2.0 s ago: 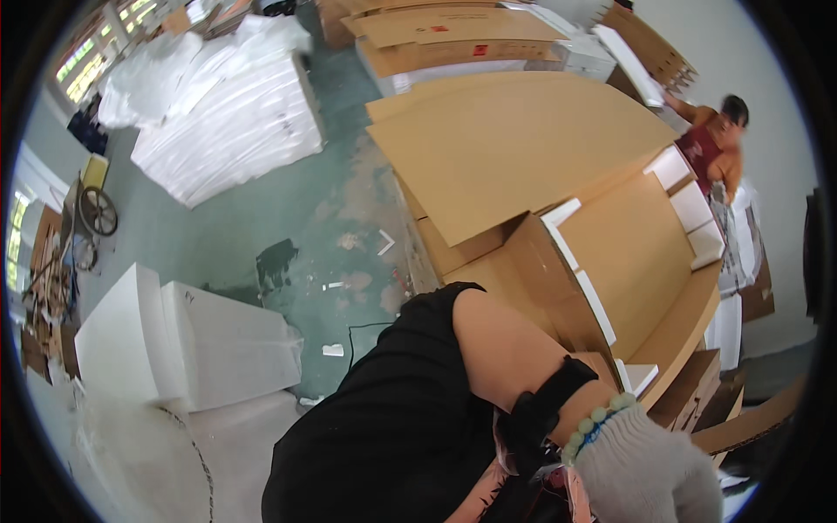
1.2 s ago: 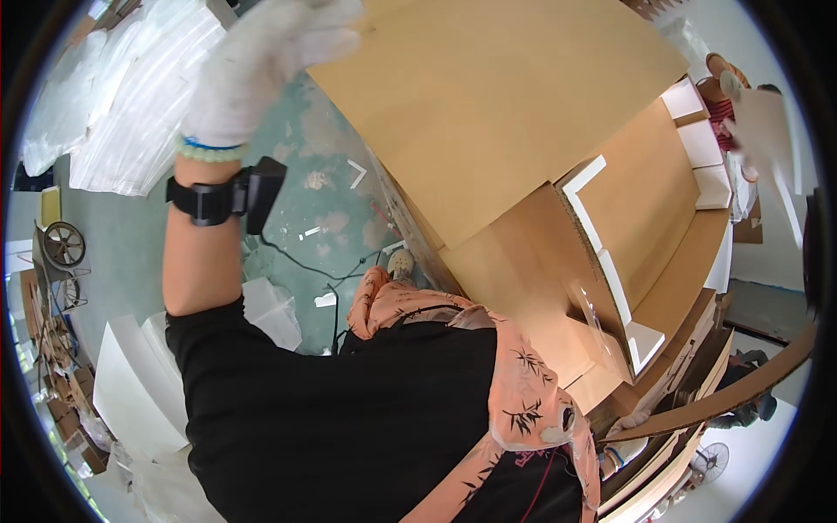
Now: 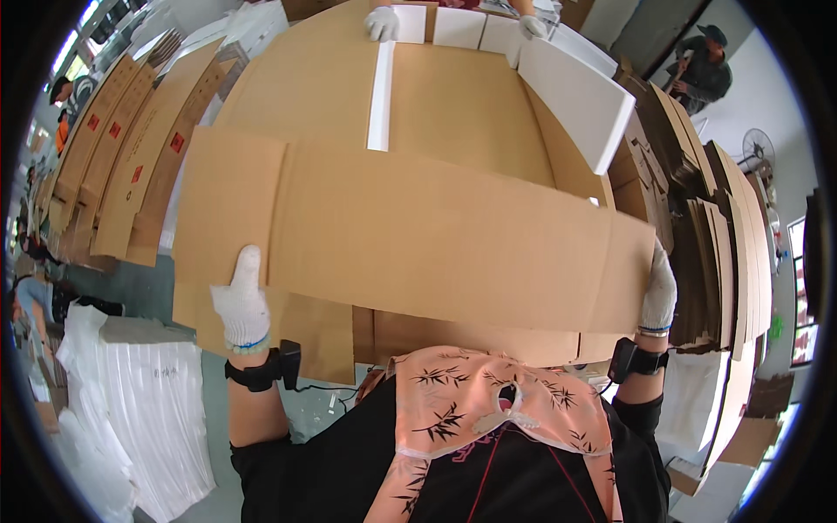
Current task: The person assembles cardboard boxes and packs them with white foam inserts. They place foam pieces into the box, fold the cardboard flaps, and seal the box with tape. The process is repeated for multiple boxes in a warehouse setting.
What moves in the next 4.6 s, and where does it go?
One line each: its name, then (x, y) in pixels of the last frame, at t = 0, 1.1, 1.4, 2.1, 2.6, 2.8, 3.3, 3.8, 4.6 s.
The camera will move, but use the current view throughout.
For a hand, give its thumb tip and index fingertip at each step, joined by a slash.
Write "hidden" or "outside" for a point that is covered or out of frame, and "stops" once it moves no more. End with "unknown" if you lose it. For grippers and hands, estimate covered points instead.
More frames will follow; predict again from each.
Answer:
long creased cardboard strip: (432, 239) (507, 226) (503, 237) (475, 235) (462, 395) stops
left hand: (247, 251)/(237, 227) (404, 199)/(398, 157) (387, 226)/(380, 198) (390, 223)/(374, 191) outside outside outside outside outside
right hand: (663, 256)/(645, 236) (622, 216)/(641, 179) (566, 244)/(571, 243) (549, 222)/(543, 211) (536, 183)/(533, 174) (526, 193)/(524, 174) (331, 460)/(322, 449) outside (349, 511)/(351, 502)

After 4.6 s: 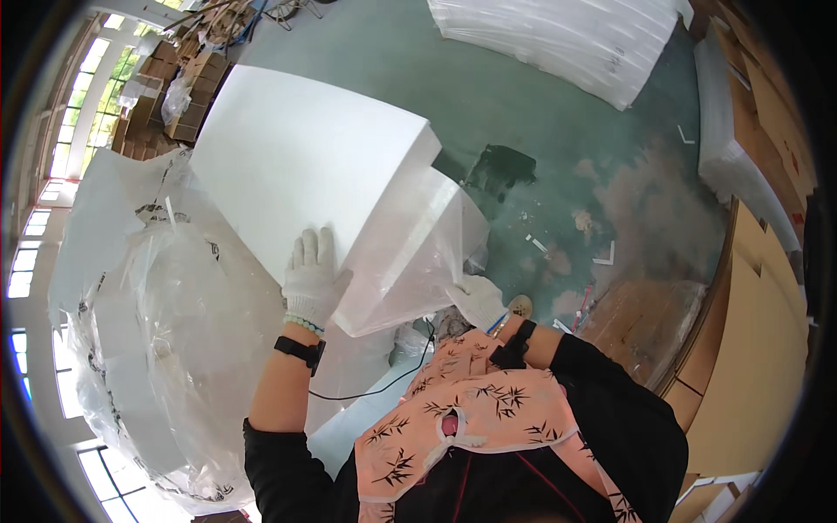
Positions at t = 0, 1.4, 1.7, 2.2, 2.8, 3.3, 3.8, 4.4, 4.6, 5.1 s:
large white foam sheet: (301, 163) (388, 205) (747, 367) hidden (653, 515) (660, 504) (665, 502) hidden hidden hidden
foam-lined cardboard box: (717, 497) (717, 497) (717, 497) (717, 497) (717, 497) (671, 501) (681, 490) (666, 491) (638, 495) (621, 508)
clear plastic wrap: (418, 261) hidden (379, 203) stops
left hand: (345, 269)/(321, 225) (487, 378)/(497, 332) (549, 480)/(580, 463) (641, 502)/(659, 499) (621, 498)/(624, 496) (643, 446)/(661, 437) (637, 469)/(657, 456) (576, 467)/(597, 448) (552, 405)/(561, 382) (579, 330)/(610, 316)
right hand: (447, 289)/(454, 289) (526, 303)/(533, 275) (670, 512)/(682, 491) outside outside/(606, 516) (604, 485)/(632, 458) (629, 446)/(635, 436) (585, 510)/(592, 506) outside (453, 521)/outside

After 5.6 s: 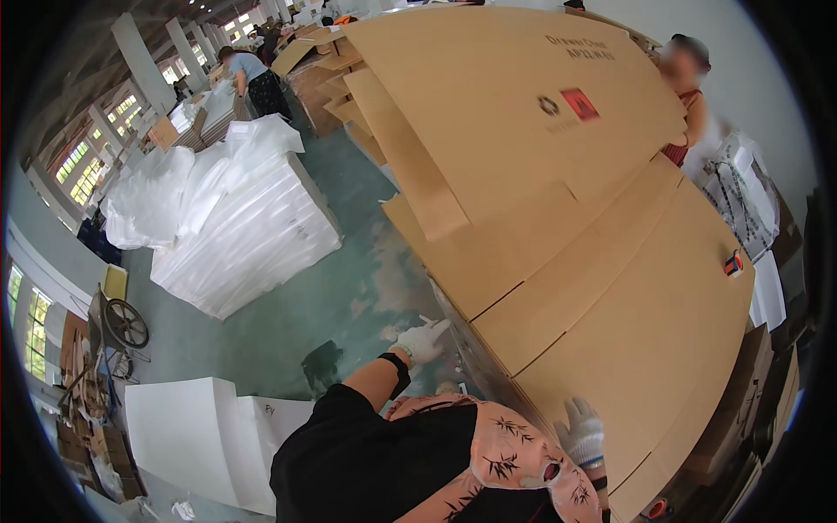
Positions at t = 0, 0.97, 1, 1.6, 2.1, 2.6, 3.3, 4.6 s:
printed fold-up cardboard box: (595, 307) (594, 281) (598, 276) (620, 279) (641, 281) (683, 329) (642, 336) (667, 365)
left hand: (438, 347)/(445, 322) (411, 311)/(410, 305) (412, 304)/(412, 297) (406, 210)/(420, 213) (418, 173)/(421, 165) (624, 327)/(631, 277) (577, 290)/(572, 257) (591, 296)/(570, 281)
right hand: (557, 427)/(569, 406) (539, 330)/(541, 331) (541, 325)/(543, 328) (545, 302)/(554, 310) (572, 318)/(577, 321) (587, 340)/(588, 340) (574, 354)/(585, 357) (662, 466)/(675, 454)

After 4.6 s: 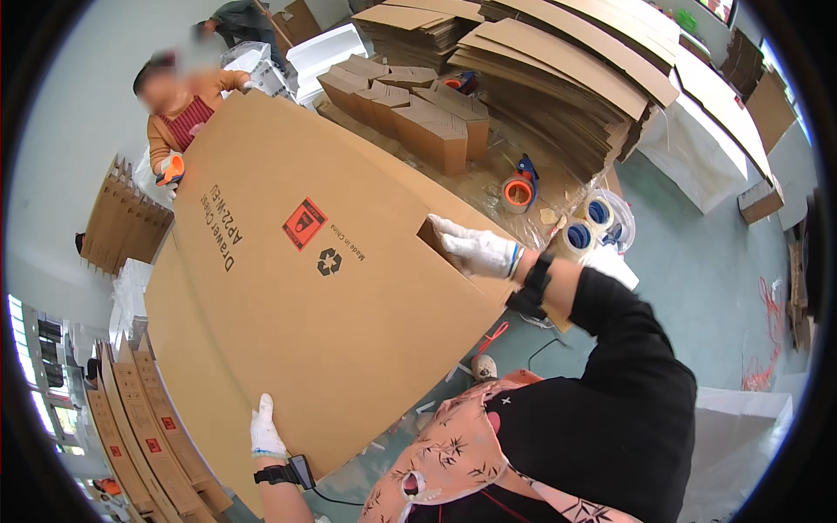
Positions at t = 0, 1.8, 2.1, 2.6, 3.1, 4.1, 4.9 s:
printed fold-up cardboard box: (320, 281) (316, 265) (335, 259) (324, 262) (314, 283) (321, 269) (276, 266)
orange and blue tape dispenser: (519, 188) (447, 241) (396, 300) (324, 382) (277, 434) (533, 365) (525, 198)
left hand: (264, 396)/(265, 397) (279, 388)/(254, 357) (280, 377)/(256, 344) (291, 382)/(278, 335) (309, 391)/(287, 346) (304, 391)/(282, 350) (282, 485)/(268, 488)
right hand: (436, 256)/(429, 224) (435, 230)/(420, 223) (419, 318)/(419, 303) (396, 325)/(401, 314) (276, 417)/(279, 409) (541, 368)/(528, 352) (533, 194)/(542, 183)

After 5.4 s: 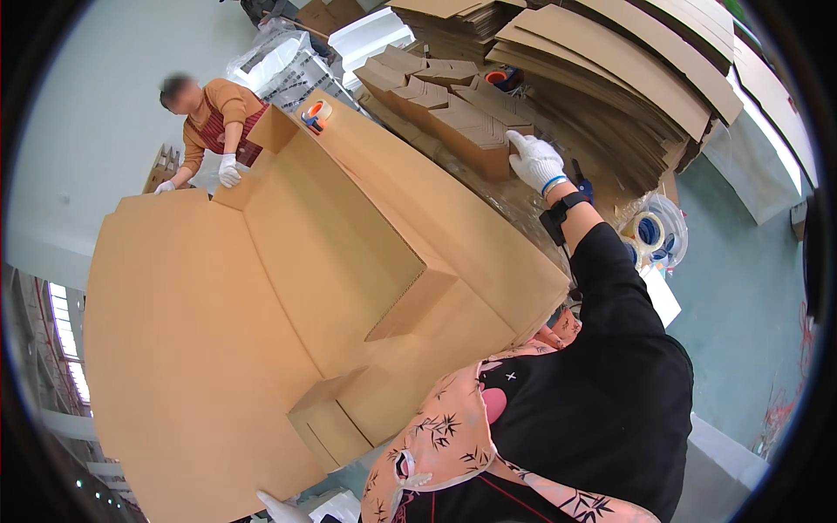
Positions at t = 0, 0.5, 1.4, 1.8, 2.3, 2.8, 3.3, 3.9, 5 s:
printed fold-up cardboard box: (314, 275) (325, 265) (330, 264) (330, 254) (321, 244) stops
small folded cardboard corner piece: hidden (501, 162) (407, 202) (347, 194) (308, 382) (299, 388) stops
small folded cardboard corner piece: hidden (507, 166) (415, 202) (381, 180) (329, 368) (346, 350) (447, 255) (429, 260) hidden
rectangular cardboard panel: (621, 59) (621, 59) (621, 59) (621, 59) (621, 59) (621, 59) (621, 59) (621, 59) (307, 287)
left hand: (268, 494)/(264, 490) (301, 479)/(308, 477) (287, 406)/(278, 402) (304, 404)/(284, 391) (308, 391)/(284, 373) (313, 392)/(286, 372) (312, 388)/(294, 369) (316, 407)/(305, 401) (227, 400)/(240, 370)
right hand: (516, 158)/(512, 134) (511, 169)/(510, 162) (414, 222)/(428, 228) (404, 161)/(396, 171) (298, 376)/(320, 365) (329, 341)/(333, 334) (426, 271)/(453, 256) (594, 115)/(612, 92) (380, 202)/(381, 208)

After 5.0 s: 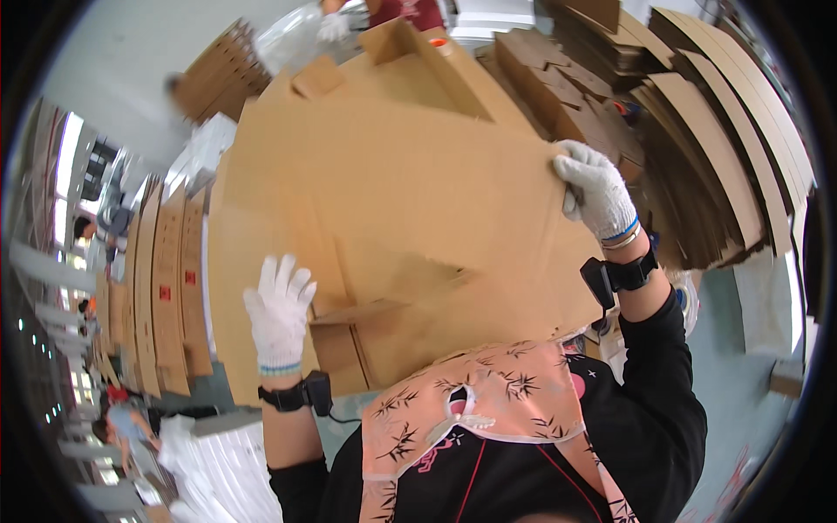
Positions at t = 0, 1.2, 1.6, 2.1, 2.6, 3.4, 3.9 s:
rectangular cardboard panel: (418, 196) (411, 276) (431, 261) stops
left hand: (250, 289)/(277, 258) (340, 324)/(324, 292) (345, 307)/(336, 282) (355, 297)/(352, 275) (357, 273)/(341, 251) (349, 280)/(332, 259) (357, 291)/(348, 272)
right hand: (557, 155)/(544, 161) (493, 237)/(483, 233) (509, 256)/(515, 226) outside unknown

